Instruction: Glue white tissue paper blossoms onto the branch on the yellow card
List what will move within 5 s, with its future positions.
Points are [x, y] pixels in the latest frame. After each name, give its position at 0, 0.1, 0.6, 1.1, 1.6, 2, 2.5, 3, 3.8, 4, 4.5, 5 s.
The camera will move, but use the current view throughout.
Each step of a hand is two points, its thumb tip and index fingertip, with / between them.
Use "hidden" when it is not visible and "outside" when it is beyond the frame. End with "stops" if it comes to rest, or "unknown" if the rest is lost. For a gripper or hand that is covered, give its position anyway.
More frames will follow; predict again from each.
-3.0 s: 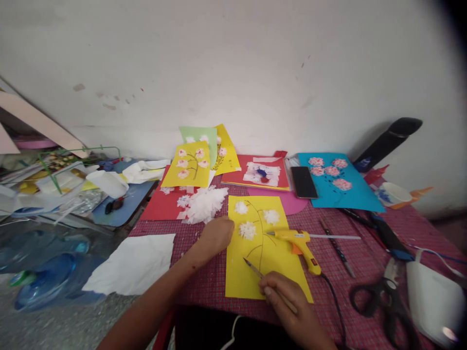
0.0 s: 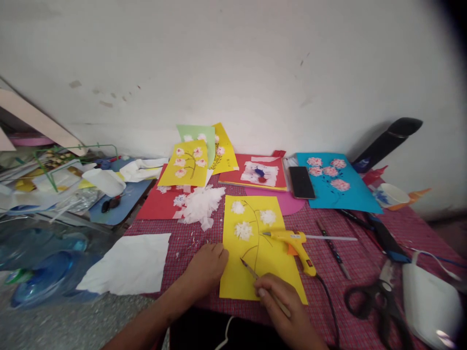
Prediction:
yellow card with branch and white blossoms: [255, 244] [255, 244] [255, 244] [255, 244] [255, 244] [255, 244] [255, 244] [255, 244] [259, 241] [259, 238] [258, 234] [259, 233]
yellow hot glue gun: [294, 241] [294, 241] [294, 241] [294, 241] [294, 241] [294, 241] [294, 241] [293, 240] [334, 255] [324, 253] [317, 246] [313, 241]
thin wooden paintbrush: [266, 288] [265, 287] [265, 288] [291, 293] [285, 287] [284, 287] [295, 291] [310, 261] [361, 280] [355, 274] [341, 264] [332, 256]
left hand: [221, 262]/[223, 264] [220, 261]/[223, 263] [183, 250]/[196, 242] [198, 262]/[211, 256] [219, 301]/[233, 272] [222, 292]/[233, 260] [216, 265]/[223, 245] [221, 223]/[223, 223] [227, 217]/[230, 213] stops
right hand: [263, 292]/[256, 292] [263, 292]/[256, 292] [263, 293]/[255, 293] [293, 305]/[284, 292] [290, 307]/[276, 293] [285, 296]/[273, 281] [295, 307]/[288, 289] [299, 256]/[303, 245] [342, 274]/[346, 266] [342, 273]/[340, 264] [330, 263]/[329, 255] [326, 256]/[324, 249]

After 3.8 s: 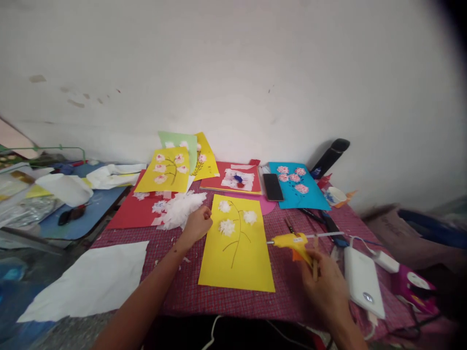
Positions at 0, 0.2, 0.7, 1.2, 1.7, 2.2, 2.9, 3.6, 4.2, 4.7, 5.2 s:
yellow hot glue gun: [296, 244] [289, 244] [284, 239] stops
thin wooden paintbrush: [315, 262] [312, 258] [302, 252] [296, 247] [307, 256] [274, 276] [267, 276] [267, 275] [267, 274] [263, 274] [203, 252]
small white tissue piece: hidden hidden hidden hidden hidden hidden hidden [177, 225] [182, 232] [208, 212] [194, 209]
left hand: [208, 220]/[211, 217] [209, 220]/[210, 216] [209, 219]/[210, 216] [209, 218]/[210, 216] [178, 229]/[182, 234] [184, 215]/[189, 208] [175, 240]/[180, 229] [178, 229]/[178, 231] [181, 231]/[183, 232] [208, 210]/[205, 208] [193, 208]/[191, 205]
right hand: [302, 260]/[306, 253] [302, 259]/[302, 252] [294, 252]/[293, 246] [291, 248]/[290, 241] [289, 258]/[295, 244] [271, 284]/[266, 273] [267, 286]/[259, 277] [265, 285]/[260, 276] [264, 284]/[260, 275] [262, 285]/[256, 273] [225, 278]/[223, 249]

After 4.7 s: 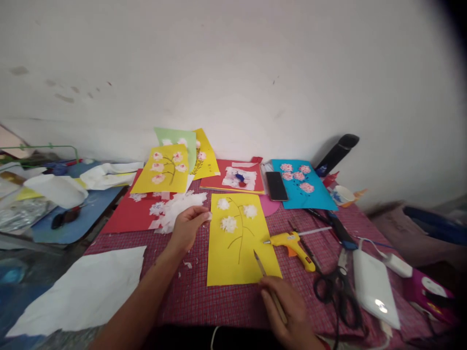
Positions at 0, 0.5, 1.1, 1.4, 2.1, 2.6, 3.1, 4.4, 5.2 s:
yellow hot glue gun: [290, 242] [290, 242] [298, 244] [327, 251] [310, 245] [278, 240] [278, 244] [273, 245] [272, 244]
thin wooden paintbrush: [270, 286] [203, 264] stops
small white tissue piece: [209, 216] [194, 213] [199, 219] [202, 221] hidden hidden hidden hidden hidden
left hand: [209, 214]/[206, 212] [193, 212]/[191, 208] [201, 216]/[199, 215] [200, 220]/[202, 218] [209, 232]/[216, 231] [211, 255]/[218, 245] stops
right hand: [269, 296]/[262, 283] [229, 289]/[226, 257] [305, 258]/[308, 254] [316, 265]/[321, 272] [296, 252]/[294, 249] [275, 249]/[268, 241] [276, 253]/[274, 252] [271, 251]/[275, 258] [270, 251]/[271, 253]

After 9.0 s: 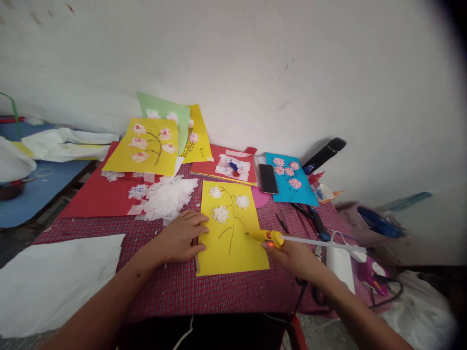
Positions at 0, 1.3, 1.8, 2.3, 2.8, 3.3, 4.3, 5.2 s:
yellow hot glue gun: [270, 237] [272, 237] [273, 237] [275, 226] [276, 231] [273, 235] [274, 225] [277, 227]
thin wooden paintbrush: [197, 259] [197, 259] [197, 259] [197, 259] [197, 259] [197, 259] [197, 259] [191, 233]
left hand: [202, 246]/[209, 234] [202, 246]/[209, 234] [202, 246]/[210, 234] [202, 246]/[210, 235] [202, 246]/[210, 235] [201, 246]/[210, 235] [201, 232]/[208, 225] [176, 220]/[177, 222]
right hand: [266, 243]/[267, 250] [268, 243]/[268, 250] [268, 244]/[268, 247] [272, 235]/[272, 234] [270, 232]/[274, 247] [273, 243]/[272, 241] [273, 240]/[276, 244] [195, 254]/[190, 243]

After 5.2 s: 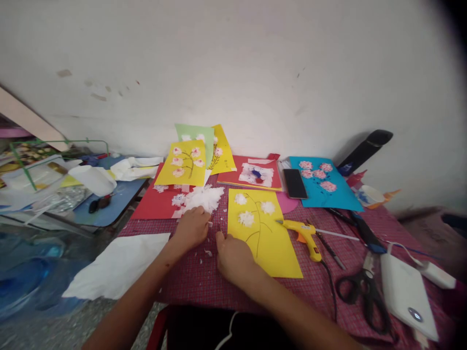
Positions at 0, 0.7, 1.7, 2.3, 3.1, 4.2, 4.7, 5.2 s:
thin wooden paintbrush: [220, 233] [272, 260] [268, 260] [299, 250] [291, 215] [289, 222] stops
small white tissue piece: [209, 224] [229, 235] [239, 246] [269, 251] hidden hidden hidden hidden
left hand: [208, 223]/[208, 224] [229, 237]/[231, 237] [237, 250]/[242, 248] [268, 251]/[270, 253] [275, 230]/[272, 232] stops
right hand: [224, 254]/[220, 244] [267, 264]/[261, 262] [266, 263]/[257, 260] [302, 251]/[297, 252] [282, 216]/[281, 223] [283, 220]/[283, 228] [284, 219]/[285, 226] [285, 222]/[282, 228]

